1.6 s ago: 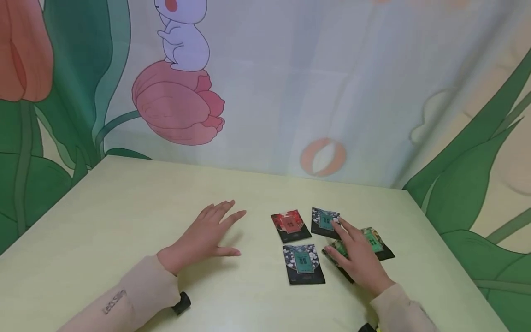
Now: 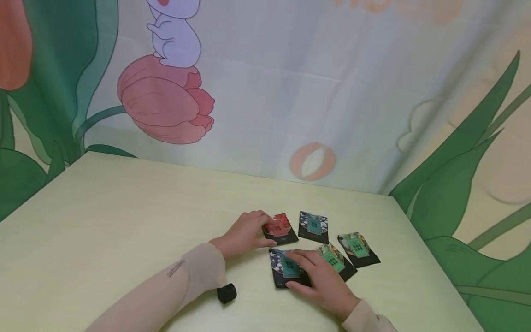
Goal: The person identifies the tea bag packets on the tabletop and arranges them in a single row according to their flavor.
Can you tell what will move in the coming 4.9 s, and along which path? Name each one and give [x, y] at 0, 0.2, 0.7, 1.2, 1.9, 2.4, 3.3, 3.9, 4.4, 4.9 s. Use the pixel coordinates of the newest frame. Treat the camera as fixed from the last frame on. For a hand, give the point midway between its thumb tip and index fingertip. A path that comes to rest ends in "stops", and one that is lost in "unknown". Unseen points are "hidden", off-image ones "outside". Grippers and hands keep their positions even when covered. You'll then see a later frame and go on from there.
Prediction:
red and black tea packet: [280, 229] [279, 229] [280, 230] [278, 230] [270, 232] [261, 235] [240, 241] [226, 248] [219, 251] [218, 253]
left hand: [275, 228] [278, 229] [277, 231] [276, 231] [268, 232] [258, 236] [238, 244] [223, 251] [215, 254] [214, 256]

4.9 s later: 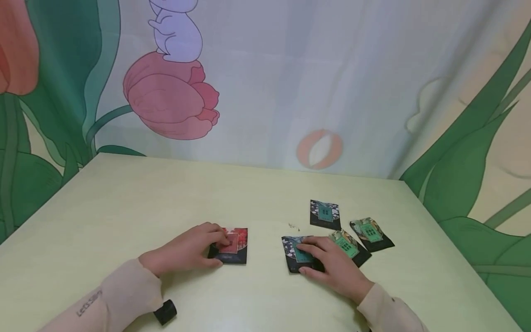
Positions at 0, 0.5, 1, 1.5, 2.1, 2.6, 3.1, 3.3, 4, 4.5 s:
teal floral tea packet: [302, 254] [299, 252] [294, 249] [288, 246] [276, 245] [268, 247] stops
right hand: [295, 249] [292, 247] [286, 245] [279, 241] [269, 241] [262, 242] [260, 243] [260, 243] [264, 237] [293, 212]

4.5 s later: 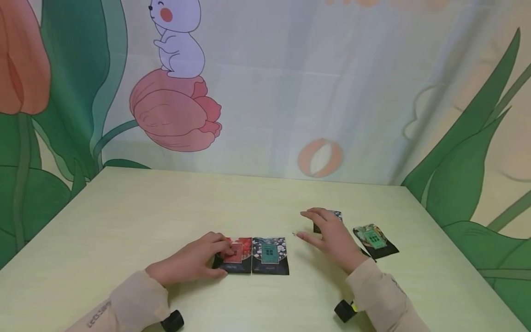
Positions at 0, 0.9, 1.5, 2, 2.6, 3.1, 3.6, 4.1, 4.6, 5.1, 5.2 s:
teal floral tea packet: [329, 222] [329, 220] [322, 223] [316, 225] [310, 229] [308, 234] [306, 241] [306, 247] [307, 251] stops
right hand: [296, 219] [319, 222] [316, 223] [312, 225] [307, 230] [305, 234] [302, 241] [302, 246] [302, 250] stops

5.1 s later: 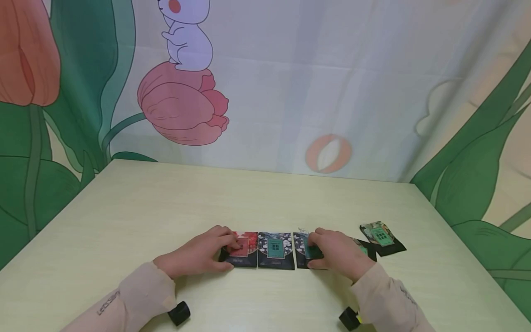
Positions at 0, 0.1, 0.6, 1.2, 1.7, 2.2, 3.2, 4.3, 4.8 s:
right hand: [307, 251] [306, 251] [306, 251] [315, 236] [338, 240] [344, 249] [339, 248] [336, 244] [336, 244]

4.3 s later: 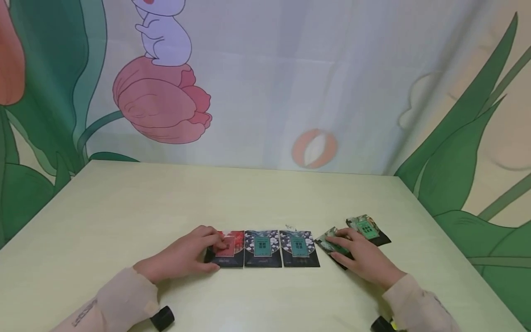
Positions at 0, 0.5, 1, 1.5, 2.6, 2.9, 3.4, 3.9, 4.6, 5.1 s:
right hand: [324, 239] [324, 240] [322, 237] [320, 237] [332, 227] [342, 224] [353, 223] [353, 226] [352, 228] [351, 230]

